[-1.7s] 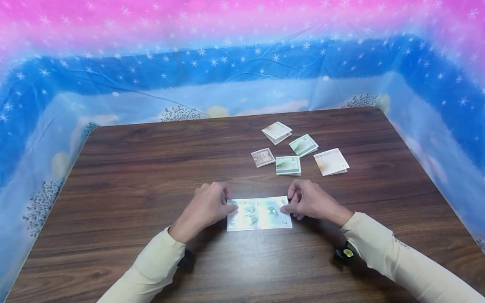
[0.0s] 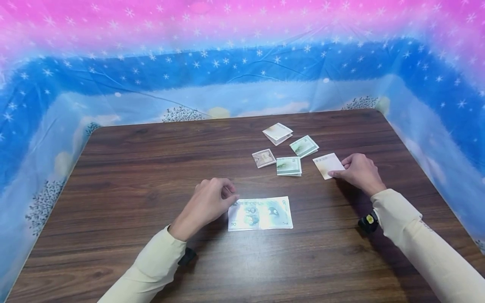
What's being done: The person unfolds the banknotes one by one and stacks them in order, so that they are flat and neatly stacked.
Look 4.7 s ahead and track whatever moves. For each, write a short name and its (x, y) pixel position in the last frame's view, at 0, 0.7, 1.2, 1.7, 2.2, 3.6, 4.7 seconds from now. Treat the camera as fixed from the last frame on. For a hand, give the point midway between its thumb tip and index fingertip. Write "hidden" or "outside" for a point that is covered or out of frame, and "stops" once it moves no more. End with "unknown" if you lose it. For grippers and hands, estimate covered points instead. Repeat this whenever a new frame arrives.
pinkish-beige 20 banknote: (329, 166) (330, 166) (332, 165) (333, 157) (298, 172) (262, 177) (261, 189)
left hand: (233, 194) (232, 193) (232, 192) (237, 192) (251, 193) (260, 181) (243, 184)
right hand: (326, 170) (328, 170) (336, 167) (333, 159) (301, 171) (256, 187) (266, 185)

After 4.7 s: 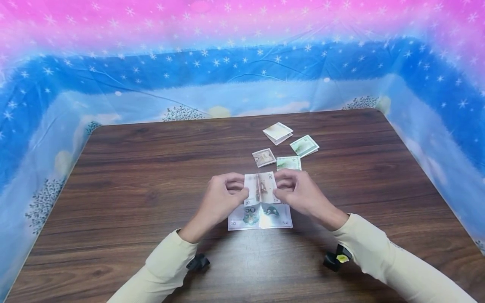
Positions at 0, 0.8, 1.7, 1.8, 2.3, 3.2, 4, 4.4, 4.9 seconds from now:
pinkish-beige 20 banknote: (261, 189) (263, 198) (261, 211) stops
left hand: (243, 184) (233, 195) (232, 205) (232, 206) (231, 203) (231, 197) stops
right hand: (266, 185) (281, 194) (280, 208) (280, 209) (281, 206) (289, 154) (282, 134) stops

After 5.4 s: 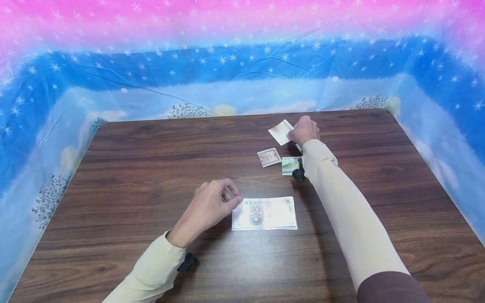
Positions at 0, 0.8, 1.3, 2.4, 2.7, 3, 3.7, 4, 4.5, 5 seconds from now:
pinkish-beige 20 banknote: (282, 132) (281, 131) (275, 158) (269, 199) (268, 197) (268, 194) (265, 196) stops
left hand: (236, 197) (238, 196) (242, 197) (263, 197) (268, 193) (267, 192) (252, 186) (245, 186) (235, 188) (236, 189)
right hand: (286, 134) (287, 128) (280, 153) (266, 186) (263, 186) (262, 186) (267, 184) (272, 183) (280, 186) (283, 191)

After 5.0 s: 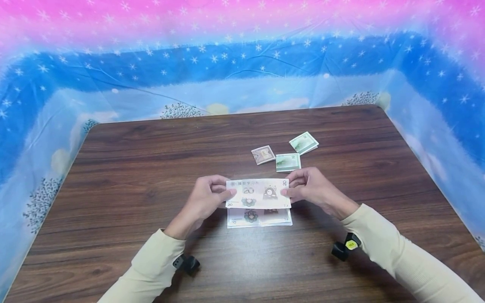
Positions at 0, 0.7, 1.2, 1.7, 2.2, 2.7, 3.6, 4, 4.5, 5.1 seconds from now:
pinkish-beige 20 banknote: (258, 194) (260, 207) (259, 208) stops
green banknote: (288, 162) (288, 162) (288, 162) (288, 162) (287, 163) (286, 167) (287, 167) (286, 165) (270, 179) (259, 183)
left hand: (230, 188) (232, 201) (232, 200) (231, 191) (231, 190) (232, 191) (232, 191) (237, 190) (256, 186) (261, 185)
right hand: (277, 188) (277, 199) (278, 197) (289, 170) (288, 159) (287, 165) (288, 163) (287, 162) (270, 173) (255, 181)

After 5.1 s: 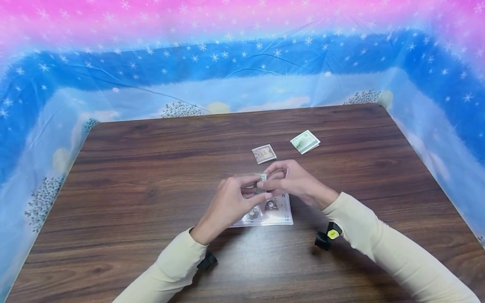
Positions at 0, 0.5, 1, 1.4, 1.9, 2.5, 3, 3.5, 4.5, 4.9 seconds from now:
green banknote: (260, 182) (260, 181) (259, 188) (258, 192) (259, 200) (259, 206) stops
left hand: (261, 184) (258, 185) (250, 184) (239, 187) (236, 194) (236, 199) (237, 201) (235, 194) stops
right hand: (256, 181) (255, 183) (258, 182) (269, 184) (274, 193) (275, 198) (276, 198) (289, 169) (301, 147) (298, 152)

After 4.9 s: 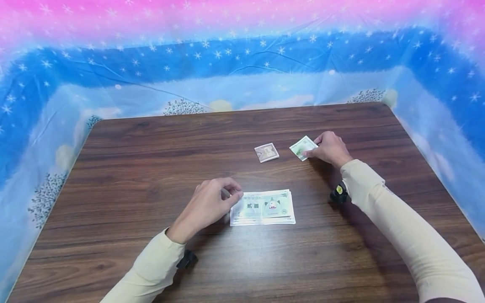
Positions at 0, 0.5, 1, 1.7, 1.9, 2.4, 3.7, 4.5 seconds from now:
green banknote: (304, 148) (303, 149) (296, 152) (266, 174) (263, 175) (258, 178) (260, 183) (262, 187)
left hand: (238, 192) (238, 191) (241, 189) (256, 185) (256, 181) (255, 175) (238, 181) (234, 184)
right hand: (301, 151) (305, 146) (299, 150) (270, 169) (263, 174) (253, 182) (274, 176) (279, 181)

